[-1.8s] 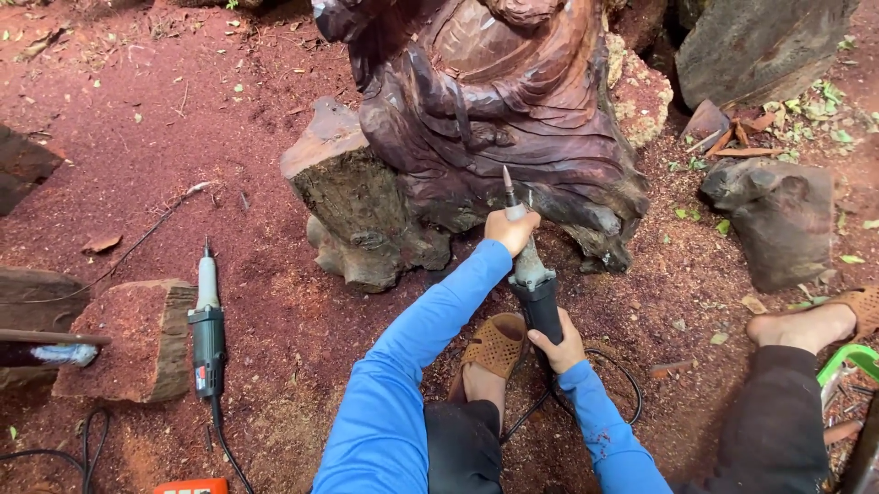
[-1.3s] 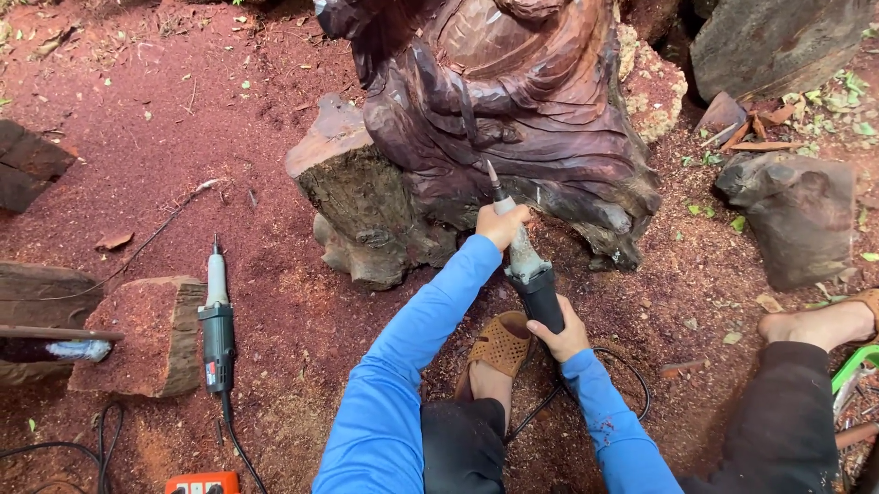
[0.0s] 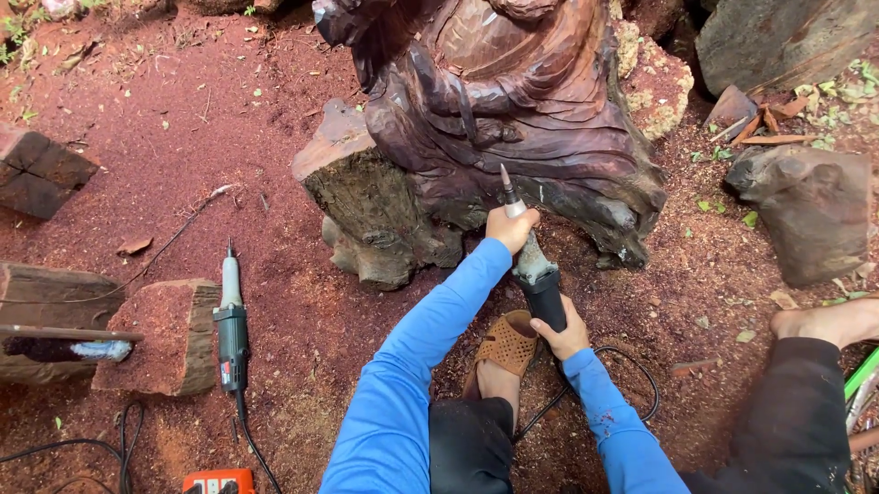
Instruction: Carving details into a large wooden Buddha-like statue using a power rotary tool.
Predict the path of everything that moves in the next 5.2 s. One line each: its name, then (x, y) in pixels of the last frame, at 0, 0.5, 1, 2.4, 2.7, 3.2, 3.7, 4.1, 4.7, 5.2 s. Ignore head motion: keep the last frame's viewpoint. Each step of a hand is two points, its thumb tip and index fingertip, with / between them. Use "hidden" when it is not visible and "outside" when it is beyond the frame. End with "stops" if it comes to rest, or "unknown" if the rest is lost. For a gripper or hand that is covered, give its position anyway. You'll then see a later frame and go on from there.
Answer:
black and silver rotary carving tool with conical bit: (533, 266) (539, 267) (535, 266) (545, 266) (545, 265) (569, 273) (558, 270) (575, 268) (575, 274) (583, 276)
left hand: (539, 217)/(531, 218) (550, 215)/(540, 216) (544, 216)/(536, 214) (551, 214)/(539, 212) (549, 216)/(541, 215) (592, 225)/(581, 222) (573, 221)/(573, 223) (593, 222)/(584, 220) (591, 224)/(584, 223) (602, 220)/(590, 219)
right hand: (527, 317)/(548, 290) (531, 316)/(551, 291) (528, 317)/(549, 292) (537, 315)/(560, 287) (539, 317)/(563, 287) (548, 320)/(572, 301) (550, 321)/(574, 297) (561, 320)/(585, 298) (562, 327)/(585, 305) (570, 335)/(591, 313)

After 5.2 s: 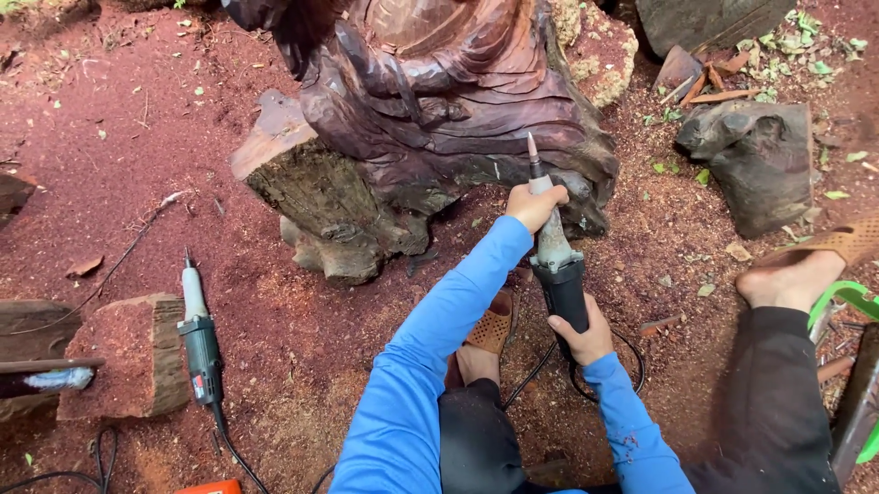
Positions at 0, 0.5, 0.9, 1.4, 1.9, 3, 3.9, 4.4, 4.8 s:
left hand: (567, 196)/(557, 195) (561, 199)/(556, 199) (540, 201)/(544, 191) (534, 202)/(533, 198) (576, 196)/(560, 195) (574, 204)/(561, 203) (550, 204)/(548, 204) (563, 199)/(549, 198) (578, 205)/(562, 200)

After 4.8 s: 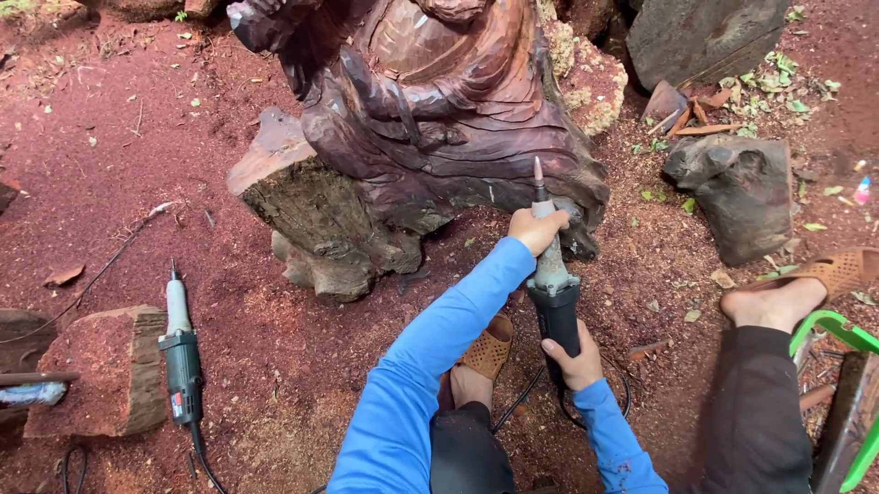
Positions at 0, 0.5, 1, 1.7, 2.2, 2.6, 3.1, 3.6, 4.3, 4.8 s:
black and silver rotary carving tool with conical bit: (551, 276) (555, 275) (563, 280) (542, 276) (560, 280) (566, 284) (556, 281) (558, 275) (580, 289) (523, 314)
left hand: (570, 222)/(554, 217) (574, 220)/(560, 216) (588, 225)/(559, 218) (551, 224)/(554, 223) (583, 225)/(559, 219) (596, 230)/(564, 219) (574, 224)/(561, 220) (551, 217)/(551, 216) (605, 231)/(575, 223) (539, 252)/(532, 244)
right hand: (535, 341)/(554, 317) (547, 339)/(560, 322) (552, 342)/(552, 340) (535, 332)/(554, 304) (540, 340)/(545, 333) (546, 347)/(547, 329) (550, 343)/(554, 335) (561, 339)/(584, 312) (576, 355)/(570, 347) (540, 378)/(527, 360)

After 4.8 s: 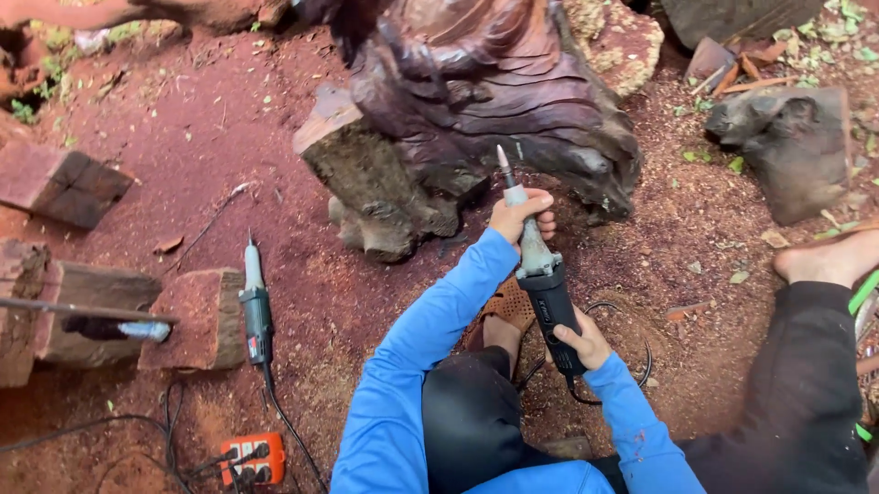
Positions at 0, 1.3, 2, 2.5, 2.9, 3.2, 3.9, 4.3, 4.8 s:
black and silver rotary carving tool with conical bit: (538, 263) (513, 226) (492, 198) (511, 189) (516, 188) (527, 194) (562, 164) (551, 140) (553, 137)
left hand: (550, 201)/(545, 197) (473, 166)/(475, 171) (468, 130)/(470, 115) (492, 126)/(490, 112) (494, 129)/(491, 114) (505, 137)/(504, 123) (527, 105)/(531, 97) (498, 99)/(506, 85) (500, 97)/(500, 93)
right hand: (556, 324)/(544, 310) (565, 317)/(557, 249) (517, 289)/(527, 227) (532, 281)/(544, 221) (544, 276)/(552, 218) (553, 279)/(559, 220) (612, 249)/(610, 178) (631, 215)/(614, 148) (631, 207)/(613, 144)

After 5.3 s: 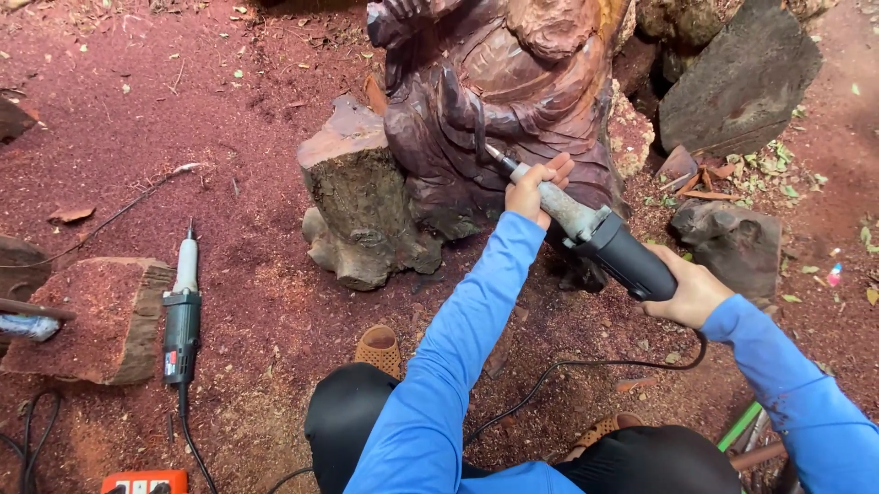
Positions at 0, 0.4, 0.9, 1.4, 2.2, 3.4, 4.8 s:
black and silver rotary carving tool with conical bit: (586, 226) (597, 225) (600, 227) (625, 235) (636, 206) (632, 212) (655, 225)
left hand: (546, 176)/(552, 163) (553, 174)/(563, 161) (555, 175)/(564, 159) (580, 176)/(590, 156) (554, 152)/(555, 143) (546, 145)/(557, 133) (555, 153)/(582, 126)
right hand: (650, 313)/(641, 247) (666, 312)/(653, 245) (675, 315)/(660, 248) (693, 342)/(680, 252) (743, 286)/(729, 216) (738, 302)/(723, 229) (771, 324)/(763, 238)

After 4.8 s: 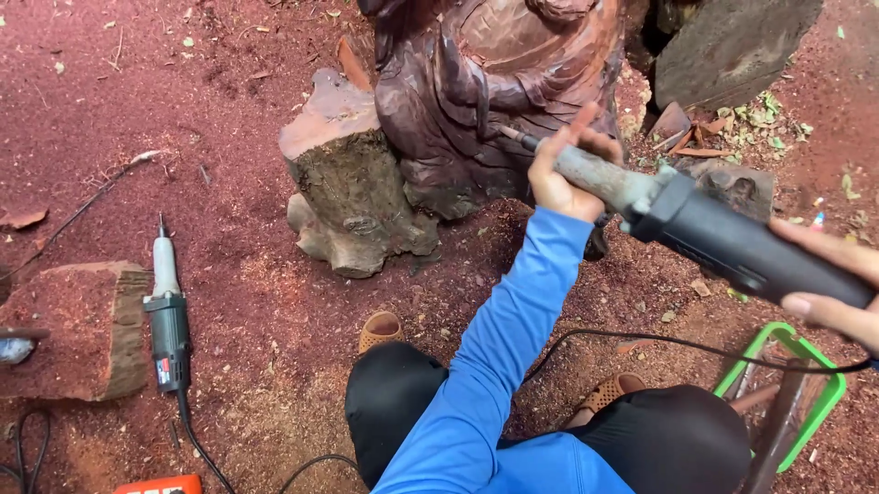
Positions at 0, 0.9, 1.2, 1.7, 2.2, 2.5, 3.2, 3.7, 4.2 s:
black and silver rotary carving tool with conical bit: (673, 213) (672, 283) (709, 283) (713, 287) (717, 279) (701, 269) (637, 258) (661, 192) (656, 180)
left hand: (565, 138)/(594, 107) (683, 207)/(640, 185) outside (688, 473)/(682, 477) (673, 445)/(726, 477) (590, 280)/(662, 339) (608, 178)/(601, 173) (567, 137)/(577, 123) (557, 128)/(560, 128)
right hand: (790, 308)/(781, 220) (639, 346)/(657, 315) (677, 346)/(676, 317) (679, 350)/(678, 322) (682, 345)/(683, 318) (674, 338)/(679, 307) (718, 351)/(686, 279) (788, 251)/(767, 192) (789, 230)/(764, 171)

